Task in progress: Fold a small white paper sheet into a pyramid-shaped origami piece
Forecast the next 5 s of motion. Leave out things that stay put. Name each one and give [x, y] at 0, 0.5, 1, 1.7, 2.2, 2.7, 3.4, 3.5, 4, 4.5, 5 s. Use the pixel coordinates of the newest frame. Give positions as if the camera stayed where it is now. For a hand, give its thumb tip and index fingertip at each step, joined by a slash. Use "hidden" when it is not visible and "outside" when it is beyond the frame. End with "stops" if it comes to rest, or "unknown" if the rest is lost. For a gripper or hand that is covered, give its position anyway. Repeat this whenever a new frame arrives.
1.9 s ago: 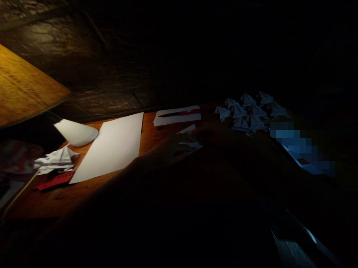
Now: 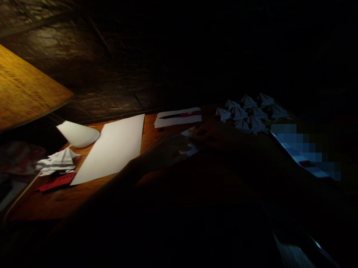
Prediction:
left hand: [187, 155]/[192, 151] [187, 155]/[187, 153] [185, 156]/[191, 149] [194, 167]/[199, 148] [195, 171]/[200, 155] [195, 172]/[199, 155] [186, 161]/[196, 151] [184, 160]/[194, 154] [180, 159]/[189, 156] [179, 158]/[190, 157] [177, 159]/[183, 162]
right hand: [204, 143]/[196, 146] [205, 145]/[197, 148] [207, 144]/[204, 148] [207, 148]/[210, 147] [201, 150]/[207, 147] [201, 148]/[200, 145] [201, 147]/[200, 147] [201, 148]/[200, 148] [201, 150]/[193, 147] [199, 150]/[194, 147] [200, 150]/[189, 145]

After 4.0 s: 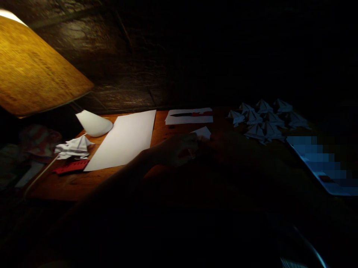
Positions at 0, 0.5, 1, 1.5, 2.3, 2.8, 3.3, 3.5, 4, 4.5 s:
left hand: [188, 158]/[198, 156] [188, 157]/[199, 157] [185, 158]/[192, 161] [186, 157]/[192, 161] [188, 160]/[197, 160] [190, 163]/[196, 160] [190, 163]/[197, 157] [192, 164]/[204, 149] [193, 166]/[202, 154] [199, 169]/[206, 155]
right hand: [210, 151]/[202, 147] [209, 151]/[203, 148] [210, 151]/[198, 145] [208, 153]/[202, 150] [208, 151]/[199, 147] [210, 150]/[198, 146] [214, 150]/[203, 150] [214, 152]/[209, 153] [216, 148]/[206, 148] [215, 144]/[210, 142]

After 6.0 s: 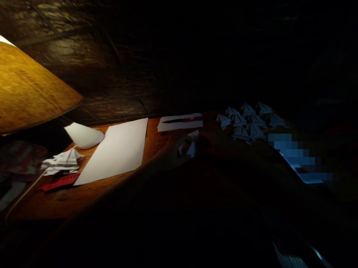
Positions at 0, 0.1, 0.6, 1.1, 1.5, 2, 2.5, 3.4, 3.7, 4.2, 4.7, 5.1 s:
small white folded origami paper: [192, 144] [191, 143] [188, 141] [181, 131] [190, 137] [193, 142] [186, 127] [189, 138] [190, 138] [191, 139] stops
left hand: [189, 155]/[191, 143] [188, 155]/[191, 143] [187, 144]/[187, 136] [177, 130]/[171, 120] [177, 130]/[176, 119] [186, 139]/[182, 137] [184, 138]/[178, 126] [184, 147]/[181, 140] [185, 148]/[182, 142] [185, 149]/[182, 144] [186, 150]/[184, 145] [186, 151]/[187, 145]
right hand: [201, 149]/[197, 144] [201, 149]/[196, 143] [198, 145]/[195, 144] [197, 140]/[192, 136] [200, 130]/[197, 130] [198, 133]/[196, 127] [194, 147]/[190, 140] [206, 144]/[203, 141] [204, 144]/[202, 143] [203, 144]/[202, 145] [203, 145]/[200, 147] [203, 146]/[197, 146]

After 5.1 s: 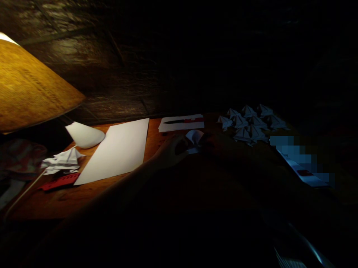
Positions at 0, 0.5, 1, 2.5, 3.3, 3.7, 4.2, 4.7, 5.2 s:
left hand: [187, 152]/[188, 146] [187, 154]/[190, 147] [187, 158]/[190, 153] [188, 152]/[194, 150] [188, 152]/[195, 150] [188, 152]/[194, 150] [188, 153]/[195, 147] [188, 153]/[194, 148] [188, 153]/[191, 143]

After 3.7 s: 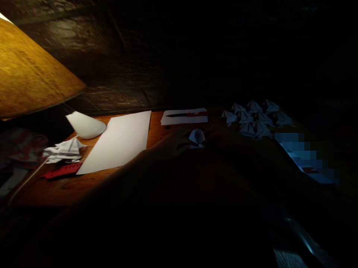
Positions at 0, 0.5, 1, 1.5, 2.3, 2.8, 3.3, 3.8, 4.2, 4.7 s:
small white folded origami paper: [196, 138] [198, 140] [198, 139] [198, 140] [197, 143] [195, 144] [192, 143] [188, 145] [187, 146] hidden
left hand: [190, 146]/[197, 144] [190, 147]/[198, 141] [190, 147]/[197, 142] [190, 147]/[193, 137] [188, 147]/[196, 137] [189, 147]/[196, 138] stops
right hand: [213, 143]/[202, 147] [211, 143]/[204, 146] [209, 143]/[204, 145] [210, 142]/[198, 136] [210, 142]/[196, 141] [207, 148]/[198, 142] [205, 146]/[199, 142] [201, 146]/[199, 141] stops

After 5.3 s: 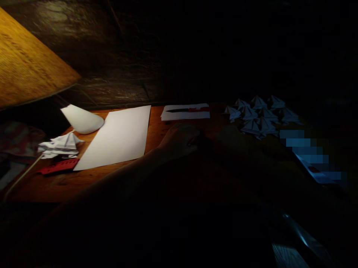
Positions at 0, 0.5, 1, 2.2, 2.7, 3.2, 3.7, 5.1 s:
left hand: [196, 144]/[196, 140] [195, 143]/[199, 139] [198, 144]/[196, 144] [193, 145]/[195, 142] [189, 146]/[192, 145] [189, 145]/[194, 142] [189, 145]/[193, 144] [194, 145]/[195, 143]
right hand: [203, 141]/[206, 140] [204, 141]/[206, 142] [206, 141]/[202, 143] [209, 144]/[200, 145] [210, 143]/[201, 146] stops

